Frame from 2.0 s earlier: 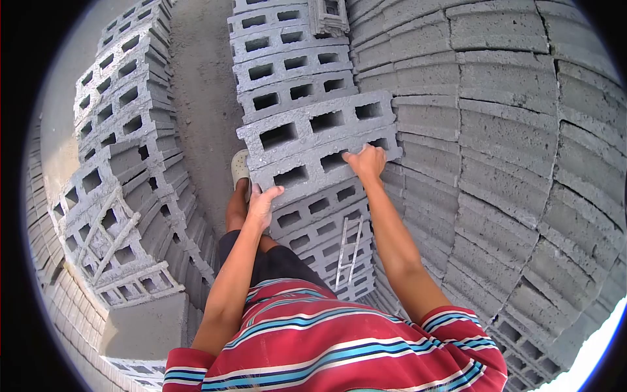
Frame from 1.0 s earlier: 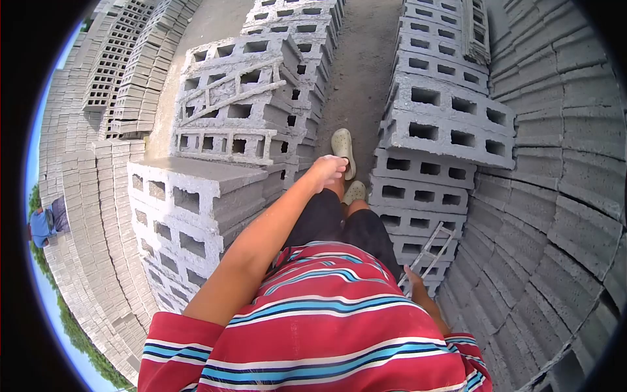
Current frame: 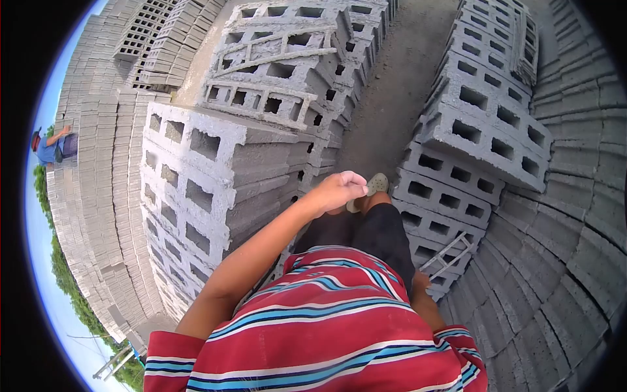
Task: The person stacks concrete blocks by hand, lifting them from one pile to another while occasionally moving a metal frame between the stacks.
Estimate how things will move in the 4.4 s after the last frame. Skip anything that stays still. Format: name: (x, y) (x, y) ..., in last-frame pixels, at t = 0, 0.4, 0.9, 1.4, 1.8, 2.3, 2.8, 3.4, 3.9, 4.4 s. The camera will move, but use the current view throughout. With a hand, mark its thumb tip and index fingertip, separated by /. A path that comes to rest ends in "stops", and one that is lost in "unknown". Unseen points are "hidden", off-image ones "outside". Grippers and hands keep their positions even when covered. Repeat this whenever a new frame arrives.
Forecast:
ladder-shaped grey frame: (446, 260) (448, 271) (429, 312) (348, 180) (330, 172) (316, 186) (334, 174) (423, 232) (418, 229) (418, 229)
left hand: (365, 191)/(364, 185) (342, 242)/(344, 226) (201, 204)/(195, 172) (248, 161)/(216, 157) (250, 160)/(221, 168) (246, 164)/(223, 169) (244, 165)/(217, 170) (226, 191)/(197, 159) (242, 218)/(212, 200) (233, 217)/(215, 213)
right hand: (415, 272)/(418, 276) (431, 283)/(429, 282) (440, 324)/(443, 303) (357, 274)/(363, 222) (348, 248)/(355, 211) (314, 231)/(325, 205) (337, 230)/(354, 203) (404, 256)/(434, 252) (312, 159)/(323, 138) (255, 109)/(250, 122)

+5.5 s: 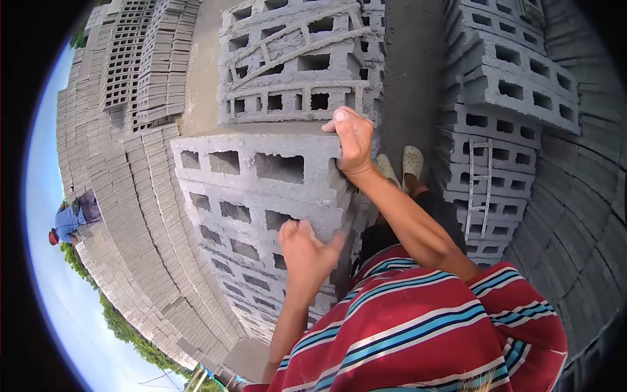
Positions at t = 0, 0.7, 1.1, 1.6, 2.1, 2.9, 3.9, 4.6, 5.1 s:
ladder-shaped grey frame: (479, 188) (479, 188) (479, 188) (479, 188) (479, 188) (479, 188) (479, 188) (479, 188) (485, 200)
grey hollow concrete block: (245, 163) (231, 158) (247, 149) stops
left hand: (338, 237)/(314, 241) (342, 239)/(313, 241) (340, 248)/(309, 239) (342, 272)/(315, 272) (336, 273)/(316, 273) (331, 278)/(316, 279) (340, 282)/(324, 285) (340, 278)/(319, 284) (339, 274)/(314, 279)
right hand: (334, 116)/(334, 134) (305, 82)/(312, 111) (385, 127)/(381, 124) (343, 251)/(359, 220) (368, 198)/(359, 210) (311, 275)/(301, 248) (324, 265)/(314, 256) (325, 264)/(324, 253) (481, 185)/(497, 180)

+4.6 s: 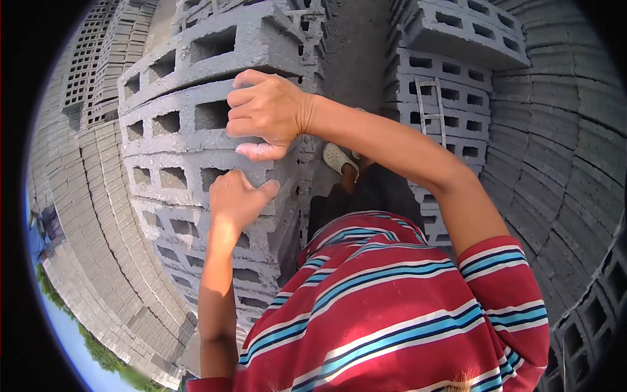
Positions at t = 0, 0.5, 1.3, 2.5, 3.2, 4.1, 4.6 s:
ladder-shaped grey frame: (431, 115) (441, 124) (442, 118) hidden (72, 253) (390, 33) (353, 39)
grey hollow concrete block: (188, 57) (188, 57) (188, 57) (188, 57) (188, 57) (186, 63) (181, 76)
left hand: (272, 185)/(247, 200) (272, 186)/(241, 196) (281, 175)/(245, 197) (265, 184)/(257, 183) (258, 189)/(253, 180) (281, 25)/(231, 55) (264, 44)/(234, 55)
right hand: (246, 148)/(245, 131) (431, 106)/(449, 103) (439, 175)/(441, 160) (229, 215)/(229, 195) (199, 246)/(199, 230) (427, 93)/(424, 91) (398, 69)/(397, 71)

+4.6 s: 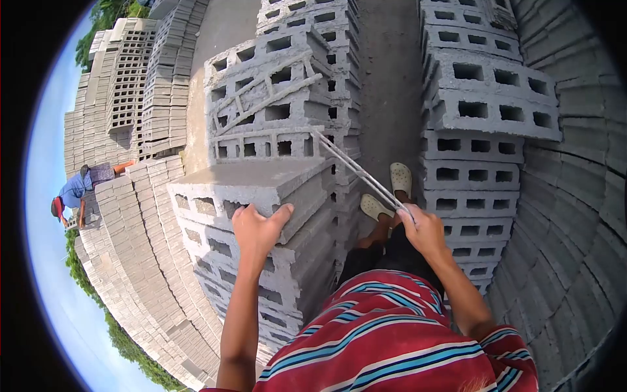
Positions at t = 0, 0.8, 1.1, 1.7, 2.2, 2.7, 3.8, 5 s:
ladder-shaped grey frame: (364, 176) (367, 157) (357, 170) (301, 114) (299, 128) (306, 101) (339, 89) (371, 264)
grey hollow concrete block: (223, 204) (220, 202) (211, 198) (209, 190) (206, 188) (209, 187) (223, 196) (226, 186)
left hand: (282, 209)/(262, 213) (285, 211)/(262, 225) (258, 205)/(254, 196) (231, 211)/(232, 192) (228, 209)/(228, 191) (231, 210)/(234, 196) (283, 199)/(265, 206) (304, 267)/(282, 263)
right hand: (403, 213)/(405, 208) (402, 202)/(406, 202) (397, 219)/(399, 216) (335, 188)/(340, 184) (323, 180)/(328, 179) (333, 160)/(336, 163) (379, 145)/(380, 147) (390, 304)/(391, 297)

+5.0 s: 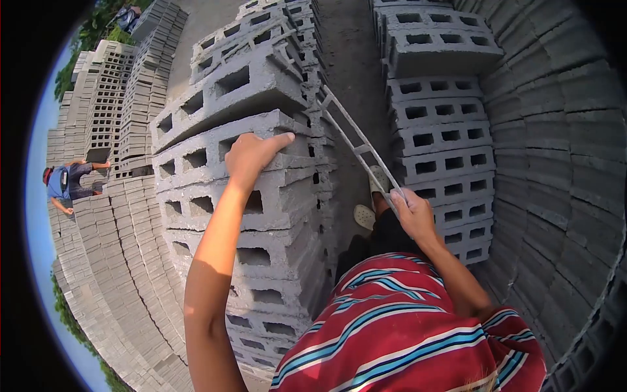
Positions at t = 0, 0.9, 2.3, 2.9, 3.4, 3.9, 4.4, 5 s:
ladder-shaped grey frame: (361, 147) (347, 146) (359, 132) (359, 140) (410, 140) (371, 188) (366, 184) (345, 210)
grey hollow concrete block: (214, 206) (214, 206) (214, 206) (214, 206) (214, 206) (214, 206) (213, 206) (197, 220)
left hand: (288, 138)/(262, 156) (259, 141)/(256, 137) (260, 146)/(254, 138) (288, 144)/(282, 149) (281, 205)/(245, 209) (299, 189)/(263, 205) (284, 204)/(272, 203) (243, 220)/(239, 206)
right hand: (396, 194)/(395, 195) (386, 191)/(383, 190) (384, 184)/(377, 187) (392, 189)/(388, 186) (432, 196)/(430, 193) (404, 236)/(402, 231) (402, 226)/(400, 223) (383, 254)/(383, 248)

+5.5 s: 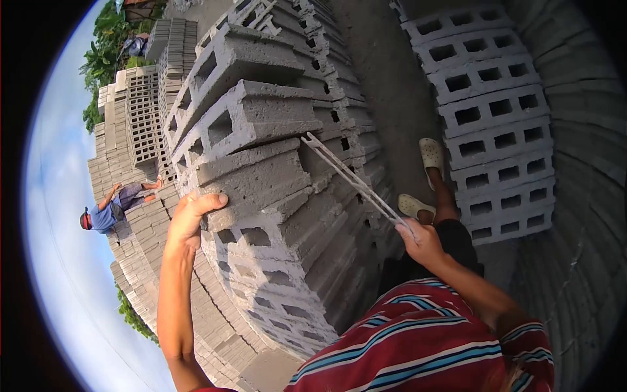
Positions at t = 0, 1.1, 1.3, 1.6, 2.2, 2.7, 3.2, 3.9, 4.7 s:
ladder-shaped grey frame: (355, 181) (390, 162) (403, 161) (404, 161) (397, 158) (498, 144) (488, 127) (476, 106) (476, 106)
grey hollow concrete block: (198, 83) (198, 83) (198, 83) (198, 83) (198, 83) (198, 83) (198, 83) (200, 87) (194, 32)
grey hollow concrete block: (201, 201) (221, 188) stops
left hand: (221, 201)/(223, 186) (279, 176)/(274, 179) (258, 182)/(240, 188) (297, 228)/(275, 241) (290, 235)/(281, 235) (295, 233)/(275, 243) (240, 240)/(235, 235) (190, 107)/(187, 116) (179, 70)/(180, 72)
right hand: (400, 230)/(399, 221) (436, 217)/(435, 208) (447, 215)/(446, 205) (449, 218)/(449, 209) (441, 211)/(443, 204) (503, 173)/(507, 167) (469, 118)/(473, 119) (219, 79)/(246, 39) (222, 16)/outside

